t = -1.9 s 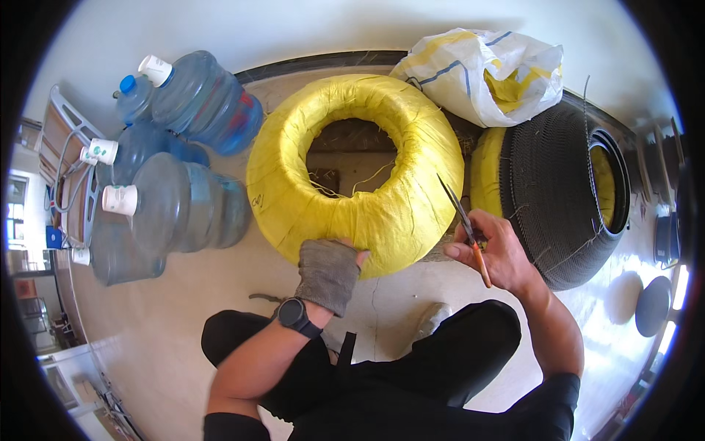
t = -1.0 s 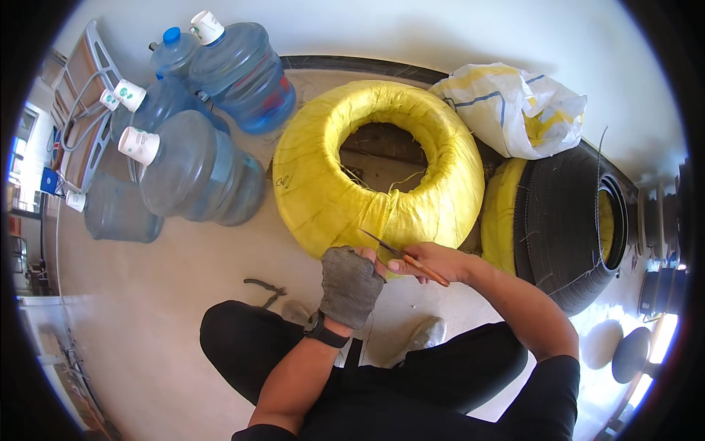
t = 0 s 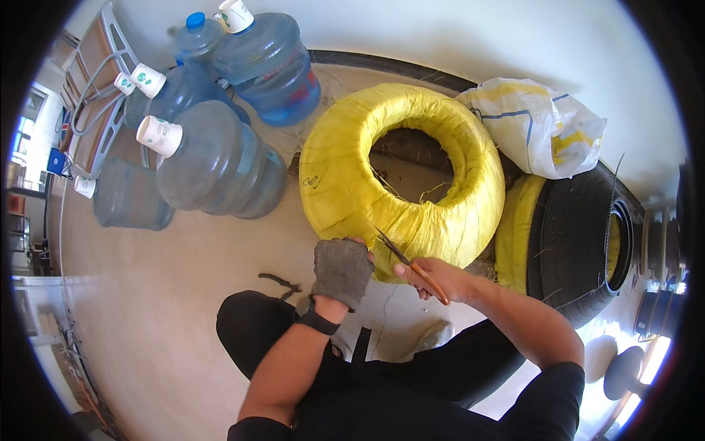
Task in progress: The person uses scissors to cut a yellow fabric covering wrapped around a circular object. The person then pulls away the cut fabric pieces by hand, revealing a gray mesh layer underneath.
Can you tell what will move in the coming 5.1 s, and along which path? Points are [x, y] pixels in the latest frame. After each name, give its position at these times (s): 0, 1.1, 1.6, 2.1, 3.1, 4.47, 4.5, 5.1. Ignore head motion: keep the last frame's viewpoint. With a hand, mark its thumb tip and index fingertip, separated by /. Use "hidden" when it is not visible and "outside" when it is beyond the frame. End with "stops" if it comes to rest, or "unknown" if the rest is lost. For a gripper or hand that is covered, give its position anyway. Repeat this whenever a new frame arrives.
orange-handled scissors: [411, 266] [376, 251] [371, 241] [376, 261] [350, 228] [349, 227] [349, 227] [326, 194]
yellow woven fabric covering: [394, 223] [390, 219] [388, 220] [387, 219] [385, 215] [382, 211] stops
left hand: [369, 254]/[357, 255] [363, 261]/[353, 264] [350, 229]/[333, 223] [347, 236]/[335, 236] [337, 214]/[324, 211] [325, 192]/[312, 183] [323, 189]/[310, 179] [314, 196]/[306, 195]
right hand: [394, 264]/[414, 288] [356, 246]/[384, 277] [355, 234]/[376, 275] [362, 255]/[378, 290] [335, 222]/[348, 258] [337, 215]/[338, 260] [338, 216]/[339, 261] [321, 171]/[311, 207]

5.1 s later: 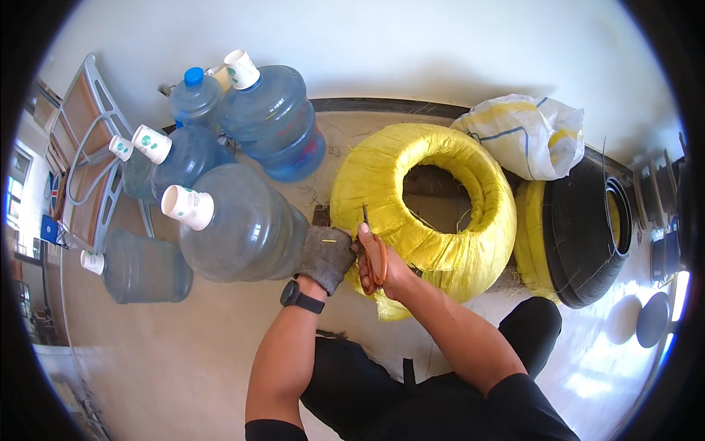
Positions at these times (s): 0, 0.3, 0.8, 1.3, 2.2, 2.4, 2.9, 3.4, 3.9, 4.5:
orange-handled scissors: [371, 243] [369, 234] [375, 235] [385, 268] [358, 211] [360, 213] [370, 221] [484, 262] [496, 267] [506, 264]
yellow woven fabric covering: [416, 245] [417, 244] [418, 243] [417, 242] [421, 241] [416, 241] [415, 242] [423, 250] [426, 256] [437, 252]
left hand: [353, 246]/[344, 246] [341, 248]/[334, 248] [342, 243]/[329, 235] [340, 241]/[329, 235] [335, 241]/[332, 238] [331, 246]/[325, 239] [324, 251]/[315, 249] [389, 275]/[376, 256] [430, 298]/[410, 290] [424, 299]/[410, 293]
right hand: [366, 222]/[356, 257] [360, 208]/[355, 250] [370, 217]/[368, 259] [374, 249]/[375, 290] [353, 183]/[346, 230] [355, 185]/[347, 233] [372, 203]/[364, 246] [483, 259]/[469, 287] [494, 273]/[487, 291] [502, 273]/[495, 286]

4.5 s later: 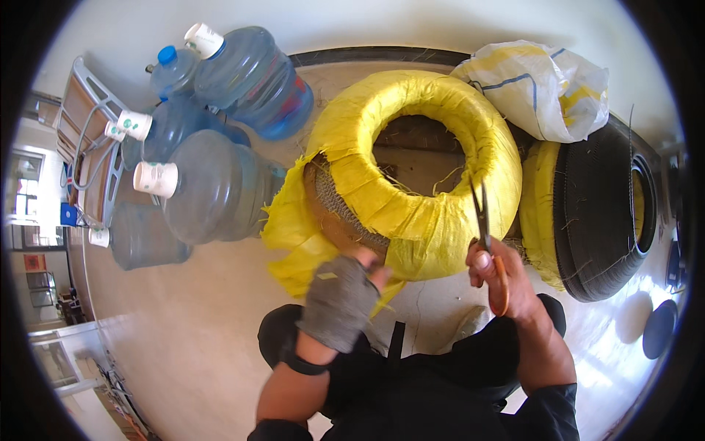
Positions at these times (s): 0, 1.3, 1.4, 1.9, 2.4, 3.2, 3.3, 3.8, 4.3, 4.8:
orange-handled scissors: [487, 243] [364, 206] [347, 213] [317, 173] [319, 163] [321, 155] [318, 154] [317, 153] [318, 164] [317, 144]
yellow woven fabric covering: [405, 218] [389, 208] [388, 209] [382, 201] [382, 199] [380, 199] [377, 197] [372, 196] [374, 198] [376, 191]
left hand: [385, 272]/[371, 263] [319, 163]/[317, 142] [319, 162]/[314, 151] [318, 162]/[312, 158] [318, 165]/[312, 163] [305, 161]/[305, 159] [304, 163]/[304, 161] [284, 166]/[286, 158] [320, 138]/[315, 134] [318, 135]/[310, 138]
right hand: [476, 255]/[473, 267] [341, 211]/[356, 239] [325, 208]/[334, 246] [309, 153]/[306, 195] [311, 138]/[299, 177] [316, 132]/[300, 169] [314, 132]/[299, 170] [314, 125]/[302, 164] [314, 144]/[300, 186] [314, 119]/[302, 161]

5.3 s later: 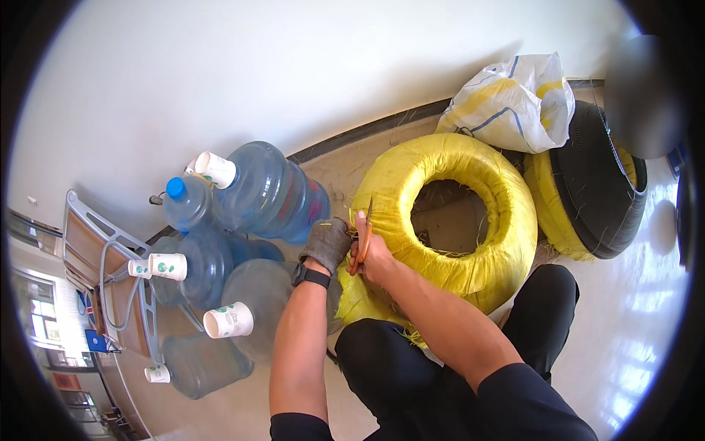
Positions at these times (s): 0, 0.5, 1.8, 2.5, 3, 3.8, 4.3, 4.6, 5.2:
orange-handled scissors: [366, 233] [362, 220] [362, 225] [378, 224] [369, 238] [361, 218] [360, 219] [374, 211] [520, 305]
left hand: [350, 232]/[347, 232] [348, 234]/[345, 234] [347, 220]/[339, 220] [344, 214]/[338, 214] [356, 203]/[351, 205] [350, 209]/[343, 211] [346, 207]/[339, 208] [327, 215]/[320, 215] [454, 302]/[488, 271]
right hand: [361, 209]/[347, 245] [356, 198]/[348, 233] [357, 202]/[348, 233] [373, 202]/[362, 237] [359, 224]/[353, 259] [359, 191]/[343, 222] [354, 197]/[348, 234] [368, 186]/[359, 218] [516, 294]/[495, 306]

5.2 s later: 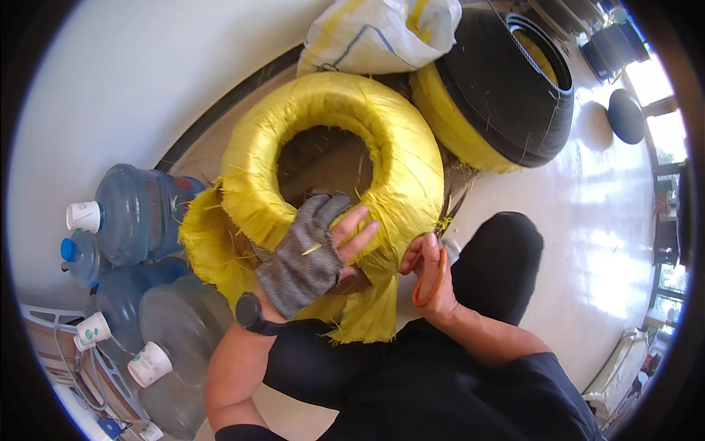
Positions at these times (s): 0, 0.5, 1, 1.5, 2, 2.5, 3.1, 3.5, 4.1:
orange-handled scissors: [438, 248] [425, 260] [424, 250] [428, 233] [510, 135] [455, 118] [450, 125] [459, 126] [452, 149]
yellow woven fabric covering: [286, 223] [371, 230] [366, 226] [350, 224] [350, 224] [361, 222] [366, 226] [369, 220] [374, 219]
left hand: [350, 270]/[374, 226] [336, 246]/[357, 229] [340, 256]/[353, 237] [411, 201]/[429, 164] [413, 186]/[408, 179] [424, 203]/[417, 193] [444, 221]/[434, 211] [437, 206]/[426, 200] [448, 204]/[440, 192]
right hand: [428, 238]/[408, 257] [415, 260]/[404, 274] [407, 246]/[413, 252] [414, 228]/[417, 245] [496, 145]/[519, 153] [458, 136]/[471, 127] [462, 142]/[471, 115] [470, 146]/[475, 120] [464, 169]/[467, 138]

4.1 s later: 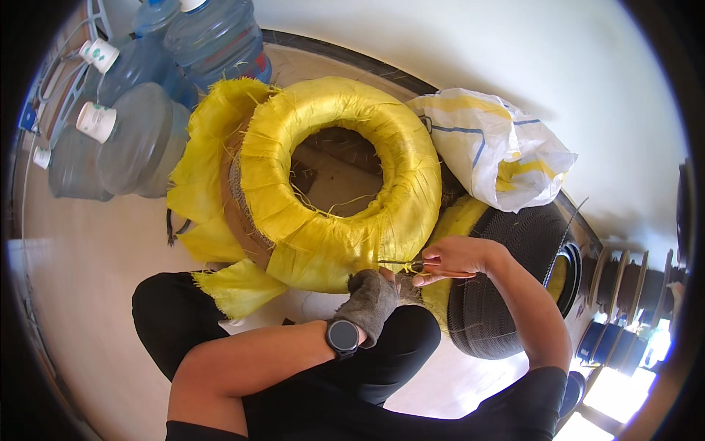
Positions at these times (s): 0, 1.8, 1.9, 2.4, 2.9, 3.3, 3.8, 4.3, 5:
orange-handled scissors: [424, 266] [387, 270] [389, 273] [372, 277] [383, 281] [432, 295] [449, 270] [402, 279] [412, 269]
yellow woven fabric covering: [322, 237] [322, 237] [321, 238] [324, 238] [321, 235] [318, 234] [311, 229] [301, 224] [301, 224]
left hand: [378, 293]/[384, 280] [359, 307]/[354, 299] [361, 307]/[357, 299] [362, 308]/[354, 305] [354, 314]/[354, 304] [348, 309]/[358, 296] [371, 314]/[374, 284] [393, 281]/[386, 280] [346, 207]/[328, 157]
right hand: [414, 286]/[443, 273] [382, 286]/[403, 276] [390, 283]/[407, 277] [364, 295]/[399, 285] [373, 302]/[406, 293] [427, 316]/[449, 305] [459, 293]/[439, 295] [371, 307]/[400, 279] [392, 290]/[435, 265]

